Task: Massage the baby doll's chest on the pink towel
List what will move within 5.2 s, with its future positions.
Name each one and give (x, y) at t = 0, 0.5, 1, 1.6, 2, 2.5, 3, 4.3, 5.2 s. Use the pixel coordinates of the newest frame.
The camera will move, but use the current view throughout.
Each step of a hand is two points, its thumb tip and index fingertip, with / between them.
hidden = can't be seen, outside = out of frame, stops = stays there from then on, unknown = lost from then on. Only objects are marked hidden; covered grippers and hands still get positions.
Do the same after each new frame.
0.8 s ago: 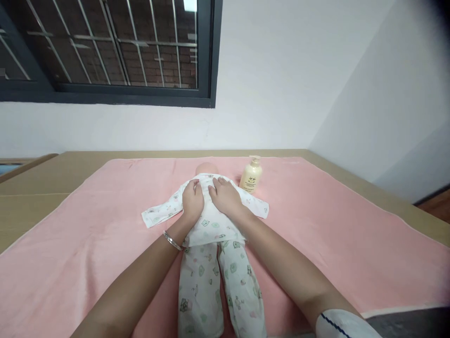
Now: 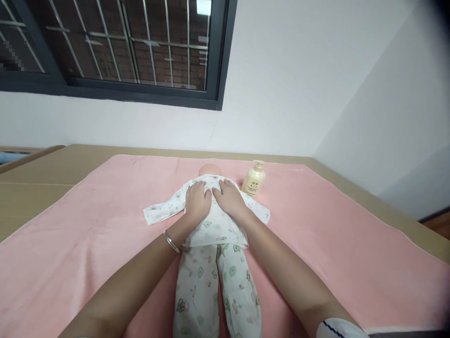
left hand: (207, 189)/(209, 183) (211, 194)/(209, 185) (209, 190)/(207, 189) (207, 188)/(204, 189) (210, 193)/(208, 191) (213, 196)/(212, 185) (211, 195)/(210, 188) (206, 187)/(207, 189) (213, 194)/(206, 187)
right hand: (213, 187)/(217, 181) (217, 188)/(216, 185) (217, 187)/(215, 191) (217, 188)/(214, 188) (217, 189)/(216, 189) (217, 186)/(215, 187) (219, 188)/(216, 190) (217, 196)/(217, 199) (219, 188)/(218, 193)

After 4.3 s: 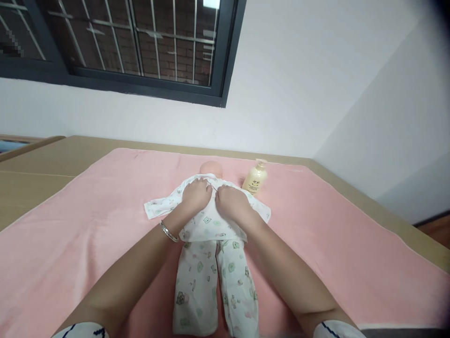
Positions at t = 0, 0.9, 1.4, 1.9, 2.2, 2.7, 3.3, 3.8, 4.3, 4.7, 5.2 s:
left hand: (209, 184)/(209, 186) (215, 191)/(208, 184) (211, 186)/(207, 181) (215, 191)/(207, 186) (213, 187)/(206, 184) stops
right hand: (219, 193)/(219, 196) (221, 185)/(220, 190) (219, 190)/(219, 197) (220, 185)/(219, 187) (220, 185)/(219, 185) (218, 186)/(218, 189) (218, 188)/(219, 192) (220, 186)/(221, 188) (220, 186)/(219, 178) stops

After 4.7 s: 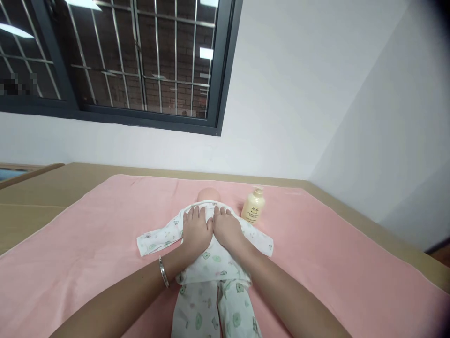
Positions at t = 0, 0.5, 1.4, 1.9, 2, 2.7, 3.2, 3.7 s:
left hand: (207, 218)/(204, 208) (208, 218)/(209, 209) (205, 214)/(205, 207) (202, 216)/(205, 210) (202, 218)/(205, 211) (233, 177)/(242, 183) (235, 179)/(245, 185) (204, 194)/(213, 198)
right hand: (215, 218)/(215, 206) (214, 218)/(213, 206) (214, 220)/(213, 206) (211, 222)/(209, 207) (214, 221)/(212, 205) (260, 199)/(256, 185) (251, 197)/(251, 188) (250, 193)/(248, 189)

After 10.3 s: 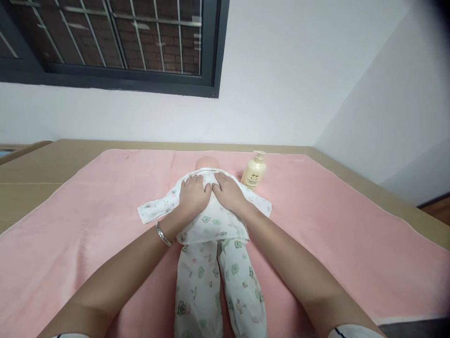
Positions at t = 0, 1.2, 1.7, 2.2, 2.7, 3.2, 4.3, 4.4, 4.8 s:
right hand: (214, 182)/(214, 173) (214, 185)/(214, 187) (214, 183)/(213, 186) (213, 182)/(212, 176) (213, 182)/(211, 177) (214, 182)/(212, 179) (216, 179)/(214, 180) (215, 181)/(214, 179) (214, 183)/(213, 183)

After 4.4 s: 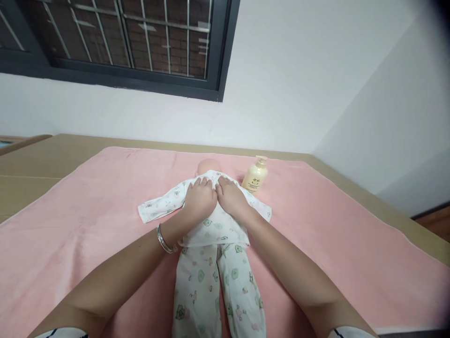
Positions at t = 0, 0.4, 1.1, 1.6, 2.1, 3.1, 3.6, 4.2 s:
left hand: (212, 189)/(211, 181) (211, 186)/(209, 182) (212, 186)/(209, 178) (211, 186)/(209, 180) (212, 186)/(209, 180) (209, 184)/(206, 184) (210, 183)/(206, 188) (210, 187)/(205, 190)

